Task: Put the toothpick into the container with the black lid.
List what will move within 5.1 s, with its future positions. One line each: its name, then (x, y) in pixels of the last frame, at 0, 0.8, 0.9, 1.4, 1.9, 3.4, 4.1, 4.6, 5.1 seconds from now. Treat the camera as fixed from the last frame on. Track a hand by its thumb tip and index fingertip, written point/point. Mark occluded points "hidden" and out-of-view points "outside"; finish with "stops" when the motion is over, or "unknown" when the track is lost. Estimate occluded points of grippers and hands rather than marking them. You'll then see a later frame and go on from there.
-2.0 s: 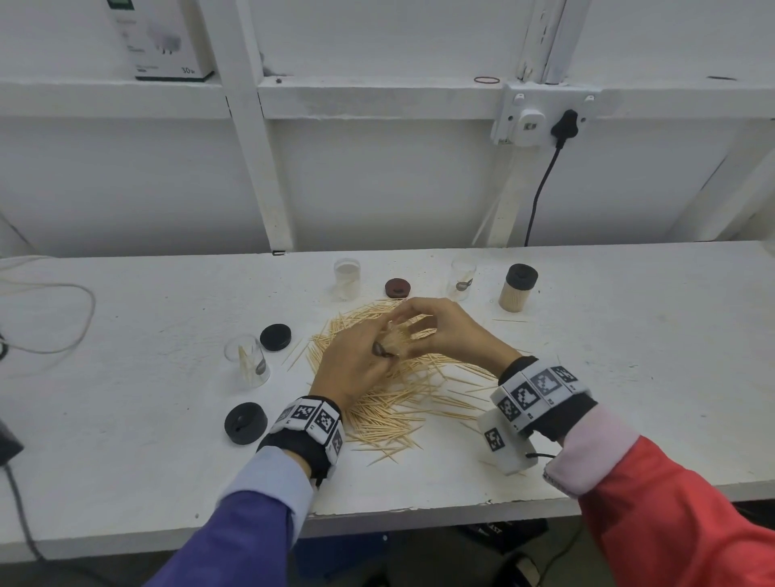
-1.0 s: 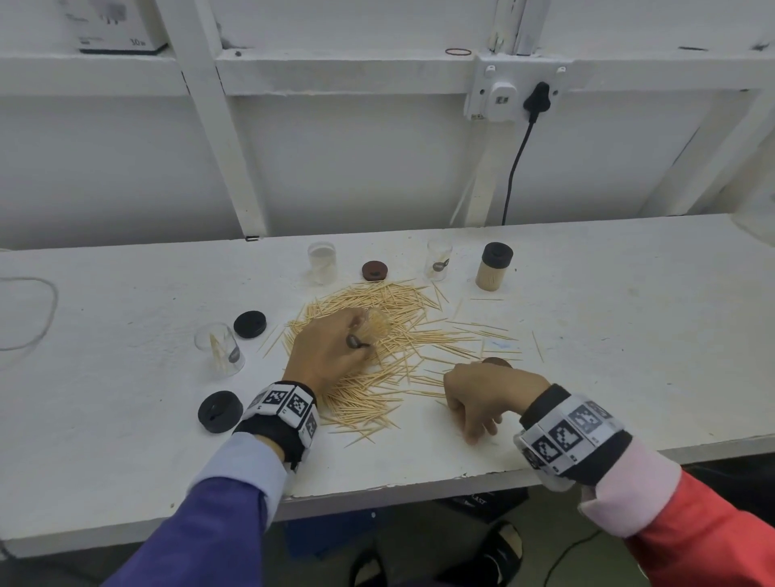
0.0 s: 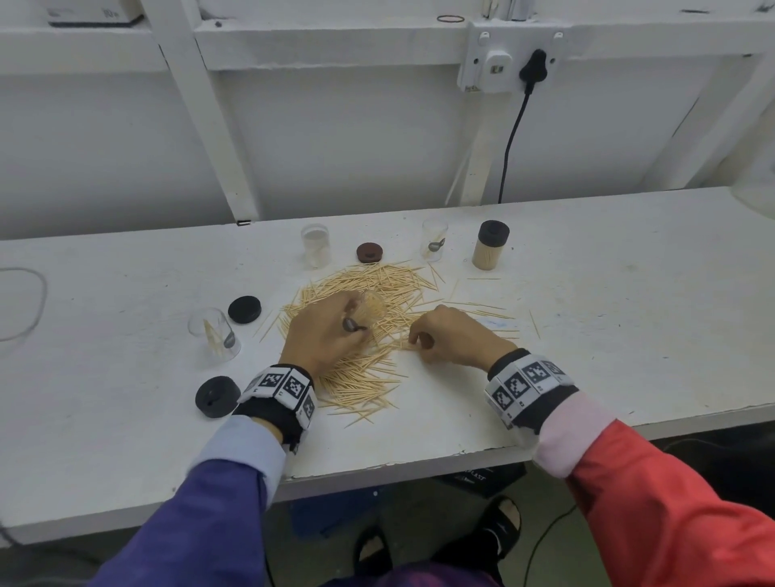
clear plastic container filled with toothpicks: (362, 313) (364, 316) (365, 316) (363, 313) (368, 321) (381, 331) (379, 331) (379, 328) (365, 316)
left hand: (367, 330)/(359, 298) (370, 330)/(360, 301) (370, 329)/(361, 300) (368, 328)/(358, 299) (370, 337)/(368, 306) (388, 347)/(383, 316) (388, 348)/(384, 314) (386, 344)/(379, 315) (374, 329)/(362, 300)
right hand: (429, 348)/(416, 345) (415, 331)/(420, 335) (417, 327)/(421, 331) (411, 301)/(416, 309) (408, 300)/(410, 307) (399, 309)/(397, 313) (399, 307)/(396, 307) (400, 308)/(395, 304) (414, 298)/(401, 292)

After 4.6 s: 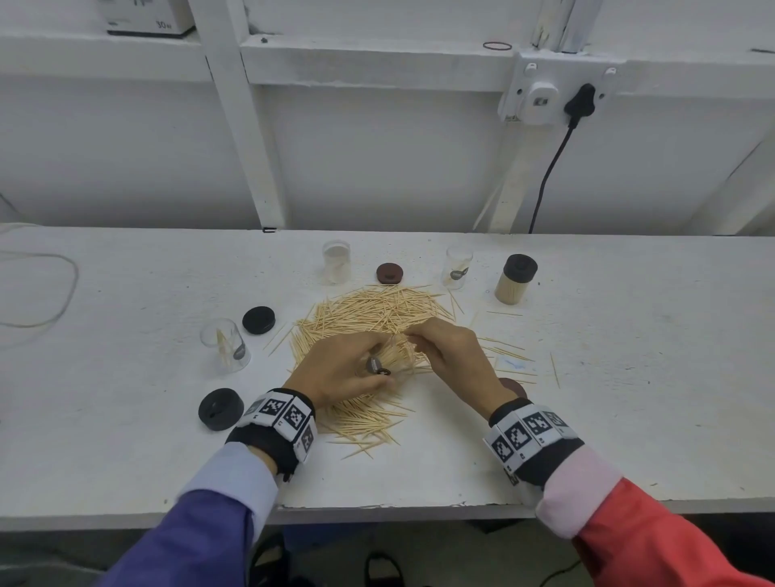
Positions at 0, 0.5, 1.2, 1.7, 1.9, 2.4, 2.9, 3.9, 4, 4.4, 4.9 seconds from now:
clear plastic container filled with toothpicks: (389, 358) (377, 342) (368, 339) (357, 331) (360, 332) (370, 334) (377, 344) (379, 351) (380, 348) (382, 350) (379, 339)
left hand: (394, 377)/(391, 343) (384, 358)/(376, 325) (373, 350)/(364, 316) (361, 344)/(351, 310) (363, 346)/(353, 311) (377, 348)/(362, 311) (380, 359)/(372, 324) (387, 367)/(386, 333) (386, 365)/(384, 331) (389, 369)/(386, 331) (389, 356)/(380, 333)
right hand: (413, 339)/(408, 334) (429, 330)/(416, 322) (414, 339)/(416, 342) (424, 325)/(423, 331) (420, 317)/(418, 319) (412, 326)/(406, 324) (408, 332)/(401, 328) (405, 340)/(396, 338) (412, 339)/(388, 334) (403, 332)/(399, 327) (411, 340)/(377, 304)

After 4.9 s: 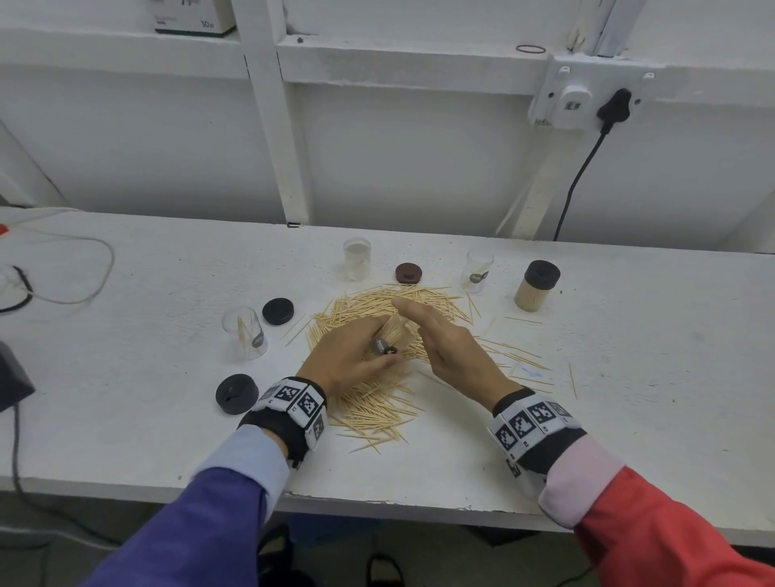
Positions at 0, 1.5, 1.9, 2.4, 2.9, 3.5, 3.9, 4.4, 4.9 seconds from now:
clear plastic container filled with toothpicks: (394, 336) (390, 342) (390, 341) (381, 330) (377, 326) (379, 326) (384, 329) (391, 340) (391, 339)
left hand: (403, 354)/(395, 331) (379, 356)/(390, 324) (378, 359)/(391, 325) (382, 345)/(376, 313) (371, 343)/(366, 311) (377, 346)/(370, 312) (388, 346)/(377, 315) (392, 357)/(387, 323) (392, 355)/(385, 323)
right hand: (426, 339)/(394, 300) (400, 358)/(401, 328) (409, 338)/(403, 321) (424, 352)/(423, 336) (431, 336)/(441, 350) (425, 323)/(425, 325) (421, 330)/(421, 333) (420, 332)/(417, 329) (423, 338)/(429, 346)

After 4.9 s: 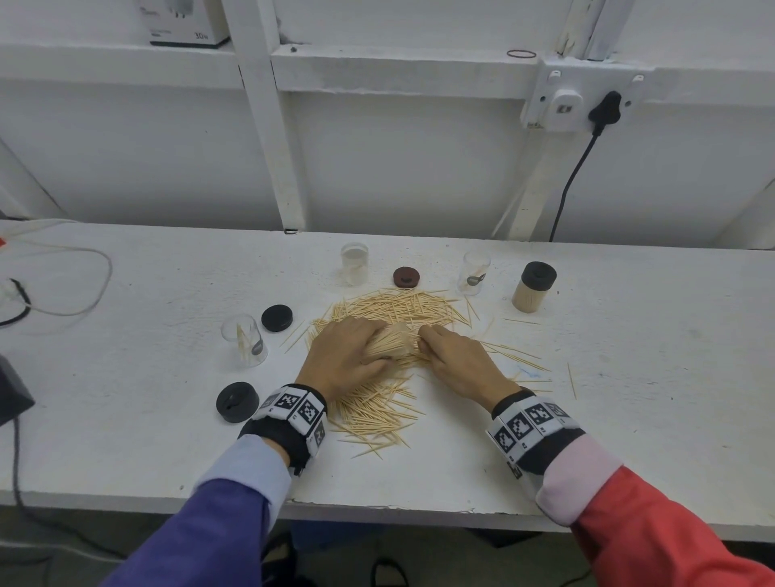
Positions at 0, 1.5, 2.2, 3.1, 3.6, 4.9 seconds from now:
clear plastic container filled with toothpicks: (390, 344) (391, 346) (394, 351) (375, 331) (378, 332) (391, 351)
left hand: (392, 360)/(384, 327) (399, 364)/(396, 337) (404, 371)/(390, 350) (374, 344)/(366, 315) (375, 348)/(369, 315) (400, 369)/(399, 339)
right hand: (422, 341)/(429, 349) (428, 335)/(410, 329) (426, 338)/(398, 305) (435, 341)/(443, 356) (428, 333)/(429, 341) (415, 341)/(415, 341)

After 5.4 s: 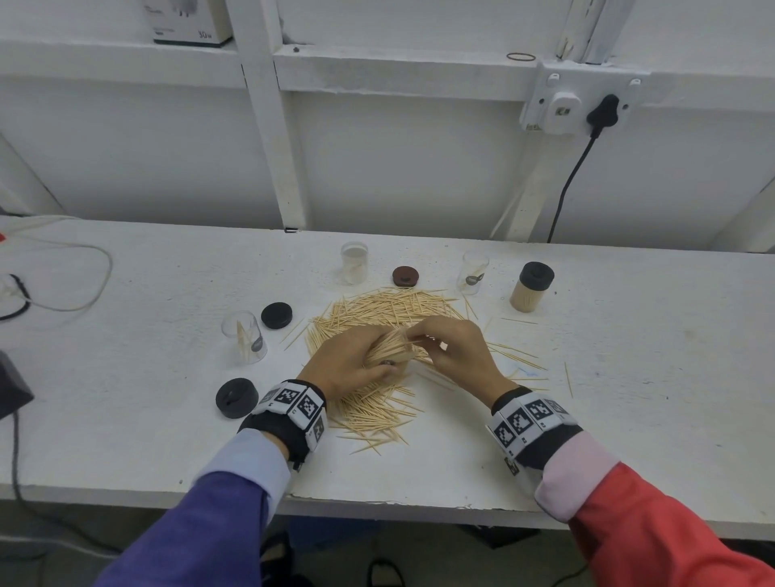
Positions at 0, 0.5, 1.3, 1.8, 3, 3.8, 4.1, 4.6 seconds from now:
clear plastic container filled with toothpicks: (390, 349) (390, 352) (392, 353) (385, 331) (378, 330) (386, 338) (384, 336) (388, 345)
left hand: (398, 365)/(398, 339) (402, 369)/(401, 343) (403, 370)/(400, 343) (396, 347)/(383, 313) (380, 344)/(370, 311) (387, 354)/(382, 319) (390, 350)/(382, 315) (394, 362)/(390, 330)
right hand: (418, 339)/(409, 334) (419, 337)/(414, 338) (419, 333)/(411, 323) (431, 342)/(408, 300) (420, 345)/(422, 349) (415, 337)/(415, 338) (418, 337)/(415, 334) (415, 334)/(408, 332)

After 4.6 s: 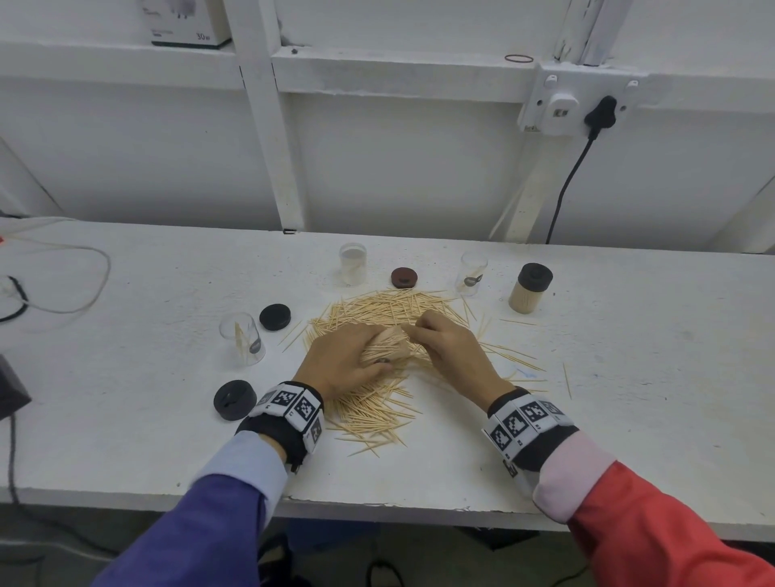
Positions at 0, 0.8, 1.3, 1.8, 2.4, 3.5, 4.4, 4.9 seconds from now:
clear plastic container filled with toothpicks: (386, 346) (388, 352) (372, 329) (378, 333) (370, 334) (386, 350) stops
left hand: (393, 363)/(388, 332) (399, 369)/(397, 336) (388, 342)/(367, 313) (381, 349)/(373, 315) (373, 348)/(365, 317) (397, 370)/(389, 347) stops
right hand: (414, 335)/(406, 333) (415, 339)/(414, 337) (407, 361)/(406, 329) (416, 351)/(414, 351) (431, 326)/(423, 323) (413, 340)/(403, 338) (412, 341)/(404, 335) (424, 336)/(402, 328)

